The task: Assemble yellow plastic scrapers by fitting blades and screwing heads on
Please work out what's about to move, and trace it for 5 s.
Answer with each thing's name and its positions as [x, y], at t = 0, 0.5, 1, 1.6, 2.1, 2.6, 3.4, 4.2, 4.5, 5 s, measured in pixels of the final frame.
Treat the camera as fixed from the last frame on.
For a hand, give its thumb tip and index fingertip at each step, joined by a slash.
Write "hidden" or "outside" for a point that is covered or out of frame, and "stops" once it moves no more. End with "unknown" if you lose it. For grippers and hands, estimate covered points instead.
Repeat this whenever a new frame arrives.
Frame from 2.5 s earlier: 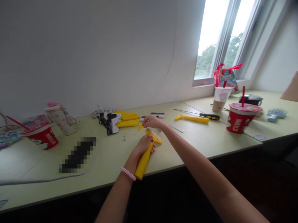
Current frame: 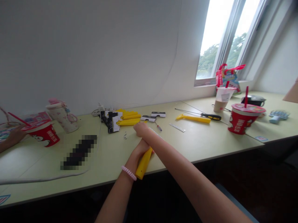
yellow plastic scraper: [145, 159] [146, 155] [145, 154] [144, 154] [146, 153] [152, 134] [155, 131] [140, 135] [139, 136] [139, 137]
left hand: [155, 142]/[153, 136] [154, 134]/[155, 138] [153, 135]/[153, 138] [151, 132]/[152, 134] [148, 129]/[145, 128] [154, 143]/[157, 133] [155, 139]/[160, 130] [140, 121]/[141, 115] [138, 123]/[138, 116] [139, 123]/[138, 116]
right hand: [137, 131]/[135, 130] [153, 130]/[153, 129] [156, 137]/[157, 136] [156, 133]/[155, 132] [156, 133]/[157, 133] [157, 133]/[157, 132] [160, 130]/[160, 128] unknown

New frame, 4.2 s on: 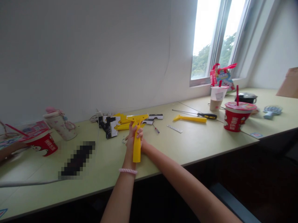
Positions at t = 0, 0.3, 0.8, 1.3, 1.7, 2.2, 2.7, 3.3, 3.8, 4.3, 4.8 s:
left hand: [136, 125]/[137, 119] [134, 127]/[135, 120] [136, 128]/[134, 120] [137, 128]/[133, 120] [139, 128]/[135, 121] [144, 130]/[140, 122] [145, 130]/[142, 122] [142, 130]/[138, 125] stops

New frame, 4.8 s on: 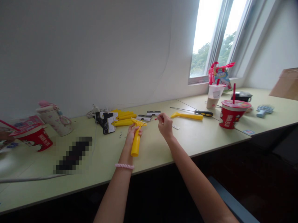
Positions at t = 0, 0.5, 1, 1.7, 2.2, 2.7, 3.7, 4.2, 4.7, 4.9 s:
left hand: [139, 127]/[135, 122] [140, 127]/[135, 123] [140, 127]/[136, 123] [141, 128]/[137, 123] [141, 128]/[137, 124] [142, 128]/[138, 124] [143, 128]/[139, 124] [142, 129]/[139, 124] stops

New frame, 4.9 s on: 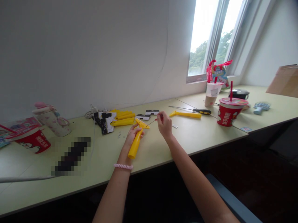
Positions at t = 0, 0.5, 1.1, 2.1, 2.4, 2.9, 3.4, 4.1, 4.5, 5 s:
yellow plastic scraper: [136, 139] [136, 139] [135, 138] [136, 138] [132, 137] [135, 138] [136, 138] [143, 139] [147, 125] [146, 123]
small thin screwdriver: [155, 120] [155, 121] [160, 115] hidden hidden [174, 120] [172, 119] [172, 106] [158, 113] [153, 113]
left hand: [142, 129]/[140, 122] [142, 129]/[140, 123] [140, 127]/[137, 122] [139, 125]/[139, 118] [133, 123]/[133, 118] [137, 125]/[135, 122] [138, 125]/[135, 120] [144, 125]/[141, 117] [148, 130]/[149, 124] [151, 130]/[154, 124]
right hand: [158, 115]/[157, 116] [158, 116]/[157, 118] [164, 113]/[164, 116] unknown

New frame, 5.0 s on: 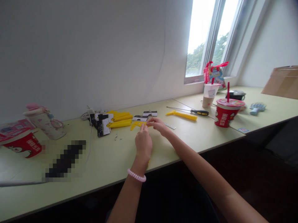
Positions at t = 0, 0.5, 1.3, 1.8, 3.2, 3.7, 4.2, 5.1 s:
yellow plastic scraper: [143, 125] [145, 124] [124, 137] [120, 139] [130, 138] [134, 142] [132, 142] [132, 140]
small thin screwdriver: [151, 115] hidden hidden hidden [155, 120] hidden hidden [149, 119]
left hand: [149, 132]/[151, 126] [149, 132]/[151, 124] [122, 123]/[119, 119] [116, 126]/[113, 123] [132, 126]/[131, 120] [141, 132]/[143, 125] [140, 132]/[142, 125] [135, 130]/[135, 125]
right hand: [148, 124]/[148, 124] [149, 124]/[149, 120] [140, 131]/[137, 131] [125, 132]/[124, 136] [151, 117]/[152, 119] [141, 123]/[143, 124] [141, 126]/[143, 127] [148, 118]/[152, 120]

